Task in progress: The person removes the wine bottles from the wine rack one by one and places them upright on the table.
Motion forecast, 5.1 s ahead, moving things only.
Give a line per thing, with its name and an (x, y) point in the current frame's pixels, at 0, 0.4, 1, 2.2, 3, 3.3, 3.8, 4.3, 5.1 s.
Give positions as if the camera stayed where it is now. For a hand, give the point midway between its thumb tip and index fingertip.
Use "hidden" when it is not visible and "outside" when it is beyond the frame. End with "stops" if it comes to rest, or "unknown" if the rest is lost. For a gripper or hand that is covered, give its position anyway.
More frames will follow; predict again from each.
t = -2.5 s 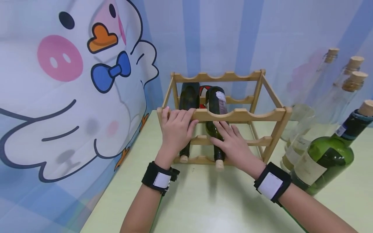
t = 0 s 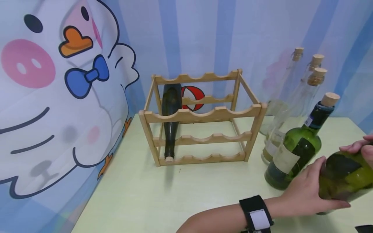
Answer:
dark green wine bottle with brown and white label: (345, 177) (345, 162) (336, 141) (328, 147) (320, 150) (312, 153) stops
slender tapered olive green wine bottle: (171, 109) (171, 109) (171, 109) (171, 109) (171, 109) (171, 109) (171, 109) (172, 110) (172, 128)
left hand: (321, 175) (321, 163) (311, 149) (196, 121) (161, 109) stops

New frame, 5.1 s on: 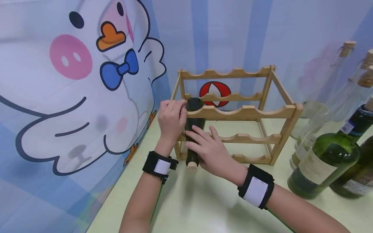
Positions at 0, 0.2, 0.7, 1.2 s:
slender tapered olive green wine bottle: (195, 124) (196, 127) (194, 137) hidden
right hand: (190, 147) (190, 149) (190, 164) unknown

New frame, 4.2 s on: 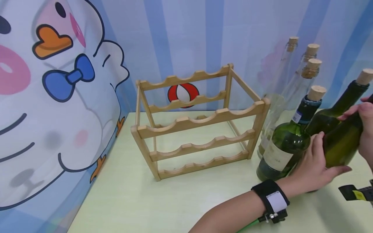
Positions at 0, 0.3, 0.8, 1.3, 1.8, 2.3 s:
slender tapered olive green wine bottle: (341, 144) (339, 140) (334, 143) (330, 149) (329, 148) hidden
left hand: (323, 146) (320, 142) (321, 162) (244, 141) (223, 138) unknown
right hand: (342, 102) (340, 100) (340, 100) (335, 106) (334, 102) unknown

